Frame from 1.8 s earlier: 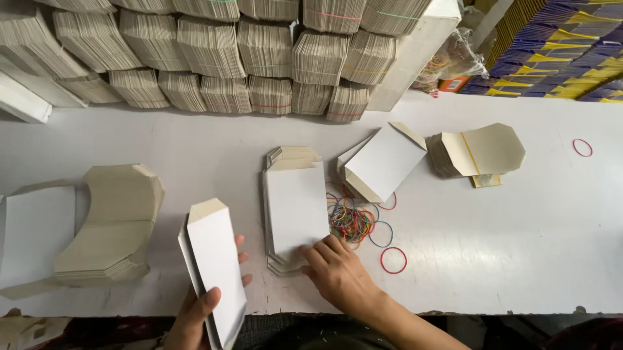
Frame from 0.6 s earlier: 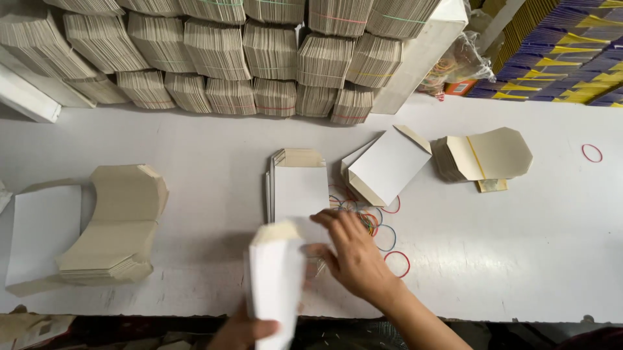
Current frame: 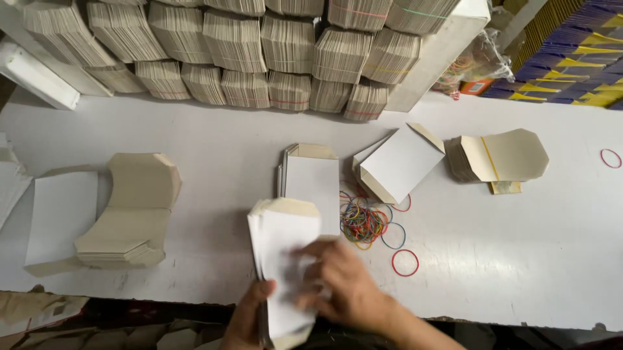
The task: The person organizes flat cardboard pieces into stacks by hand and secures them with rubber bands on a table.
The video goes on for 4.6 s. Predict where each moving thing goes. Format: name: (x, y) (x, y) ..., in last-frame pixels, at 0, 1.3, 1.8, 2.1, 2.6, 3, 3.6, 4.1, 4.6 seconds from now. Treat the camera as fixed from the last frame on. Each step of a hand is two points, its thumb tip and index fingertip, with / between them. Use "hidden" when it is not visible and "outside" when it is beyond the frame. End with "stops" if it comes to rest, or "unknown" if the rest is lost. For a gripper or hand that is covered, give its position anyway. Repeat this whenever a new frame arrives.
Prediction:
stack of white folded cardboard pieces: (286, 270) (232, 261) (274, 288) (221, 272) (300, 295) (247, 287) (287, 296) (224, 270) (254, 272)
left hand: (262, 279)/(293, 264) (235, 278)/(244, 232) (269, 328)/(286, 264) (216, 285)/(231, 240) (284, 320)/(323, 284) (240, 319)/(259, 245) (268, 311)/(300, 267) (220, 290)/(240, 257) (239, 289)/(278, 254)
right hand: (299, 303)/(309, 281) (288, 297)/(298, 282) (310, 239)/(318, 211) (291, 294)/(301, 288) (302, 248)/(312, 213) (318, 226)/(311, 212) (296, 270)/(314, 234) (305, 272)/(303, 263) (284, 340)/(281, 318)

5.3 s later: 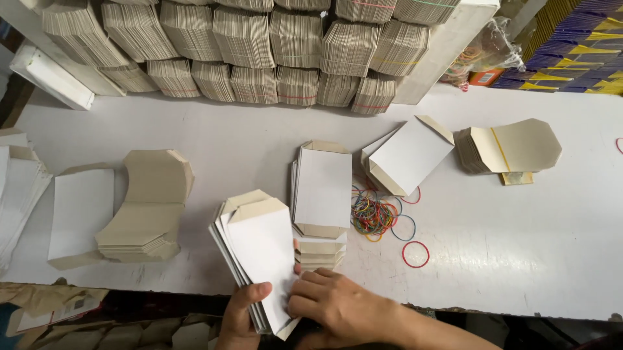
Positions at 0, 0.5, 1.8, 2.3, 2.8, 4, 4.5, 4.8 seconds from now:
stack of white folded cardboard pieces: (258, 261) (263, 262) (299, 276) (270, 252) (247, 260) (243, 252) (318, 283) (233, 260)
left hand: (266, 286)/(287, 243) (251, 289)/(272, 229) (300, 311)/(315, 259) (258, 273)/(281, 238) (253, 275)/(249, 226) (239, 266)/(242, 221) (310, 328)/(330, 271) (235, 288)/(241, 226)
right hand: (310, 348)/(299, 315) (296, 331)/(296, 326) (329, 214)/(334, 198) (291, 319)/(302, 301) (324, 245)/(326, 237) (321, 250)/(322, 242) (326, 231)/(350, 205) (323, 281)/(320, 254)

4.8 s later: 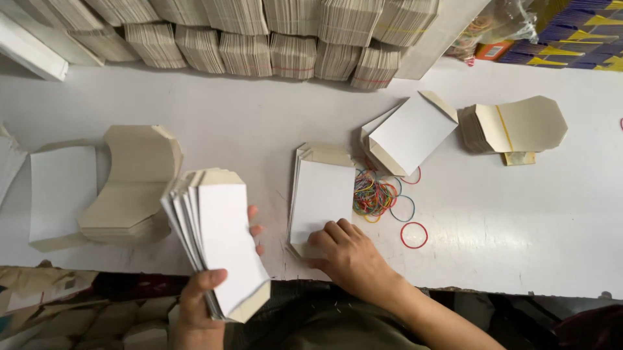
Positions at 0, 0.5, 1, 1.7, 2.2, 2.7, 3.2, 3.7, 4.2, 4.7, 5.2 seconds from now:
stack of white folded cardboard pieces: (222, 243) (300, 262) (224, 236) (256, 254) (269, 255) (218, 248) (309, 273) (238, 241) (259, 258) (287, 268) (215, 243)
left hand: (223, 272)/(230, 208) (291, 300)/(321, 255) (232, 271)/(228, 208) (266, 289)/(284, 235) (274, 277)/(299, 224) (220, 277)/(224, 214) (305, 327)/(329, 269) (245, 265)/(263, 237) (264, 298)/(272, 239) (282, 316)/(307, 267) (229, 273)/(221, 214)
right hand: (316, 263)/(313, 235) (307, 248)/(322, 222) (314, 267)/(316, 249) (319, 250)/(321, 218) (295, 313)/(308, 282) (317, 266)/(318, 245) (325, 218)/(345, 186) (301, 293)/(311, 279) (310, 259)/(316, 226) (296, 268)/(314, 234) (313, 271)/(317, 260)

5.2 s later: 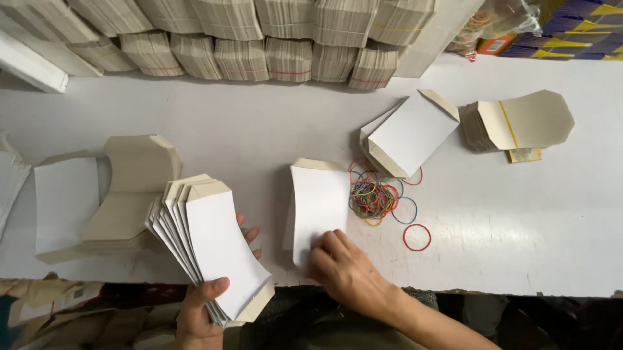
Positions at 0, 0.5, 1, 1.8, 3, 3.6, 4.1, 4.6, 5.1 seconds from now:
stack of white folded cardboard pieces: (216, 249) (305, 276) (243, 252) (222, 250) (279, 264) (338, 217) (405, 130) (419, 131) (531, 216)
white folded cardboard piece: hidden (317, 184) (317, 184) (303, 218) hidden hidden hidden hidden hidden
left hand: (230, 279)/(222, 220) (297, 312)/(307, 276) (255, 279)/(257, 220) (220, 275)/(239, 226) (268, 298)/(186, 267) (330, 258)/(297, 227) (380, 164)/(358, 149) (381, 163)/(366, 145) (493, 227)/(479, 154)
right hand: (315, 276)/(318, 264) (325, 214)/(342, 184) (290, 315)/(306, 297) (300, 296)/(311, 282) (324, 272)/(326, 202) (365, 211)/(386, 170) (406, 127)/(425, 94) (437, 125)/(451, 95) (535, 253)/(599, 222)

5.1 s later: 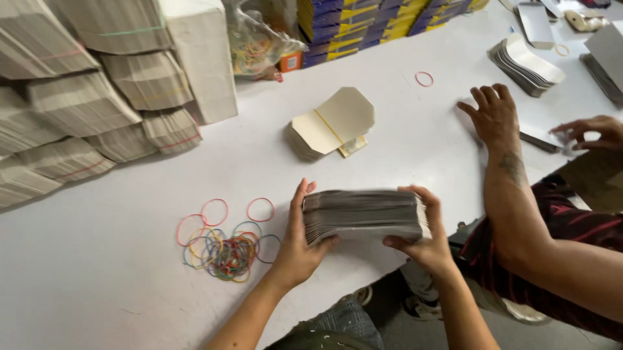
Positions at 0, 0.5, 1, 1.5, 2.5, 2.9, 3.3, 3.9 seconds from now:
stack of white folded cardboard pieces: (363, 216) (366, 212) (357, 211) (300, 120) (322, 82) stops
beige cardboard bundle with yellow rubber band: (332, 123) (332, 123) (332, 123) (334, 141) (339, 179) (336, 184) (329, 181) (160, 311)
folded yellow banknote: (352, 146) (352, 146) (352, 146) (352, 146) (352, 146) (352, 146) (359, 206) (334, 200)
left hand: (339, 240)/(300, 179) (349, 252)/(308, 182) (344, 227)/(322, 212) (289, 128)/(270, 105) (294, 49)/(271, 76) (313, 183)/(299, 143) (322, 170)/(311, 164) (133, 301)/(133, 288)
right hand: (384, 244)/(412, 197) (380, 258)/(415, 189) (376, 217)/(397, 197) (358, 116)/(367, 89) (353, 178)/(373, 152) (349, 177)/(372, 158) (365, 191)/(389, 152) (340, 206)/(338, 187)

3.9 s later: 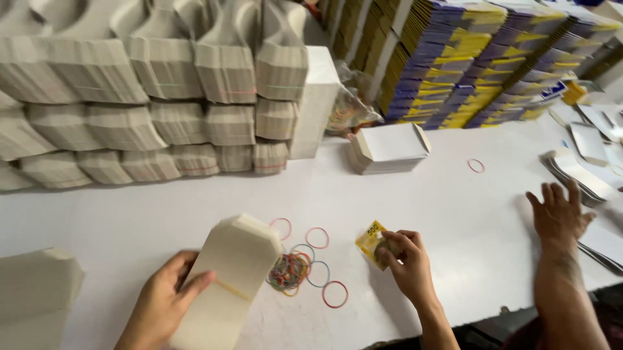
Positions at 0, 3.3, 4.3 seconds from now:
beige cardboard bundle with yellow rubber band: (227, 286) (164, 319) (164, 319)
left hand: (211, 271)/(210, 262) outside outside
right hand: (382, 250)/(384, 233) (593, 303)/(562, 236) (602, 308)/(558, 241)

